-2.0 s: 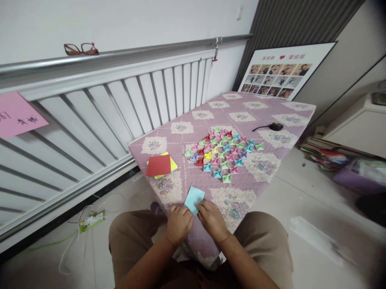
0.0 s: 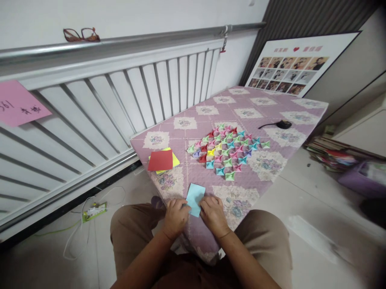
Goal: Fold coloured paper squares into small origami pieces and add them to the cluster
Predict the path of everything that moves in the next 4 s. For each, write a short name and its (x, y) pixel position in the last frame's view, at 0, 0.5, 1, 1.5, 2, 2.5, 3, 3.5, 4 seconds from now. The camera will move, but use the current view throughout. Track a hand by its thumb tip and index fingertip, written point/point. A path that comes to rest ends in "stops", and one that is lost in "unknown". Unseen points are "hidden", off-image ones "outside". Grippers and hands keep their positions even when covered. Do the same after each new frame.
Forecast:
left hand: (185, 211)/(191, 210) (179, 210)/(184, 208) (179, 206)/(179, 208) (178, 203)/(175, 208) (183, 205)/(185, 200) (188, 224)/(189, 205) (180, 214)/(181, 207) (181, 209)/(180, 205) (186, 203)/(190, 203)
right hand: (202, 205)/(199, 205) (195, 210)/(192, 207) (193, 205)/(196, 208) (193, 201)/(197, 206) (193, 201)/(198, 205) (191, 210)/(186, 206) (196, 212)/(193, 206) (194, 206)/(193, 203) (198, 205)/(195, 205)

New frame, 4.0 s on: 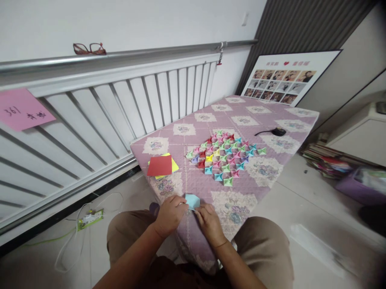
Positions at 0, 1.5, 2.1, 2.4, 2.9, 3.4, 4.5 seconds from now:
left hand: (185, 208)/(188, 209) (188, 211)/(194, 207) (189, 213)/(194, 209) (188, 210)/(190, 209) (185, 204)/(182, 207) (186, 204)/(181, 205) (186, 209)/(187, 206)
right hand: (196, 210)/(193, 210) (202, 201)/(203, 199) (205, 211)/(199, 209) (200, 211)/(199, 212) (199, 204)/(201, 208) stops

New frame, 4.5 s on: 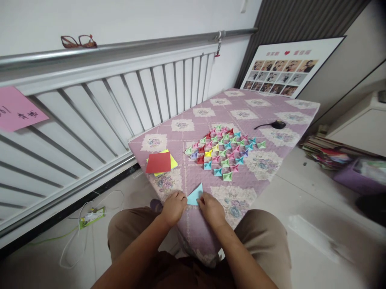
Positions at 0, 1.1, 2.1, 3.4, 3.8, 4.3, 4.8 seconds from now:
light blue origami paper: (195, 196) (196, 195) (205, 212) (202, 234) (204, 236) (210, 233) (209, 233)
left hand: (186, 205)/(187, 202) (189, 202)/(188, 198) (205, 223)/(201, 220) (206, 236)/(205, 234) (206, 240)/(207, 237) (206, 237)/(209, 228) (204, 236)/(212, 229)
right hand: (200, 200)/(201, 202) (200, 201)/(205, 186) (208, 220)/(210, 209) (218, 240)/(214, 236) (215, 243)/(213, 245) (216, 242)/(216, 249) (215, 241)/(218, 251)

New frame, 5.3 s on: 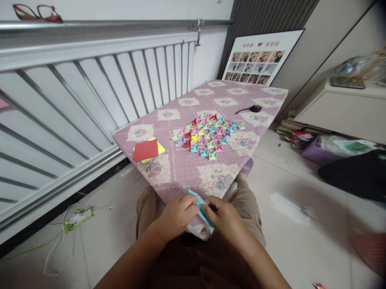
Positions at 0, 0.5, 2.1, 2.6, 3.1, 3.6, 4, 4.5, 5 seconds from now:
light blue origami paper: (201, 206) (203, 209) (202, 218) (203, 210) (202, 200) (201, 204) (198, 204) stops
left hand: (195, 208)/(197, 208) (198, 218)/(197, 217) (187, 214)/(197, 221) (189, 211)/(197, 211) (200, 209)/(201, 201) (203, 209)/(204, 206) (199, 206)/(201, 207) (196, 208)/(199, 203) (194, 209)/(197, 205)
right hand: (204, 205)/(206, 212) (210, 203)/(208, 206) (206, 225)/(202, 226) (207, 216)/(204, 218) (204, 207)/(203, 212) (203, 200)/(205, 206) (201, 199)/(202, 202) (200, 197)/(203, 190) (199, 199)/(200, 200)

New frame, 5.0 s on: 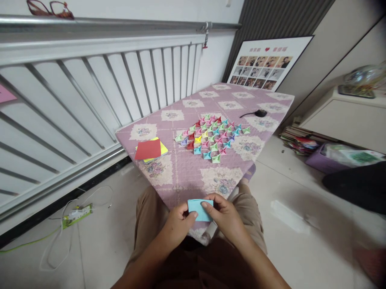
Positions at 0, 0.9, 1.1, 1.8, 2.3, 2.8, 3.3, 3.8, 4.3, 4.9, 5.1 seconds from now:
light blue origami paper: (200, 210) (196, 198) (196, 196) (196, 196) (194, 196) (194, 196) (194, 196) (194, 197) (197, 196) stops
left hand: (196, 212)/(199, 208) (186, 201)/(184, 187) (187, 207)/(192, 204) (193, 211)/(198, 209) (193, 210)/(196, 209) (193, 212)/(196, 209) (193, 211)/(196, 209) (194, 213)/(196, 205) (193, 215)/(194, 206) (192, 217)/(195, 205) (189, 220)/(195, 205)
right hand: (203, 202)/(203, 203) (197, 188)/(198, 192) (196, 186)/(197, 189) (199, 188)/(198, 186) (193, 189)/(192, 187) (192, 188)/(194, 190) (193, 188)/(194, 189) (192, 188)/(195, 184) (199, 182)/(200, 175) (193, 219)/(191, 197) (199, 220)/(197, 199)

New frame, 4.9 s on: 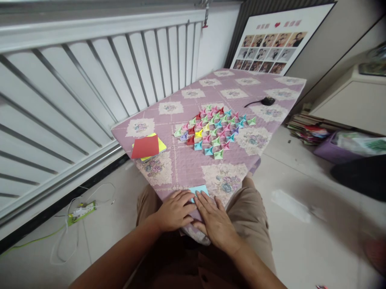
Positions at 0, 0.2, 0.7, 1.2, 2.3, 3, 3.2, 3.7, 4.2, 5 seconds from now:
left hand: (192, 219)/(196, 206) (190, 222)/(196, 206) (188, 223)/(196, 206) (201, 226)/(203, 203) (194, 192)/(193, 190) (195, 197)/(198, 195) (193, 202)/(201, 199) (191, 209)/(202, 202) (191, 209)/(203, 203) (190, 207)/(202, 199)
right hand: (194, 221)/(192, 198) (201, 222)/(198, 200) (211, 216)/(210, 202) (205, 194)/(207, 184) (208, 193)/(207, 188) (210, 199)/(204, 197) (209, 203)/(202, 198) (211, 195)/(211, 188) (209, 194)/(206, 193) (208, 202)/(202, 199)

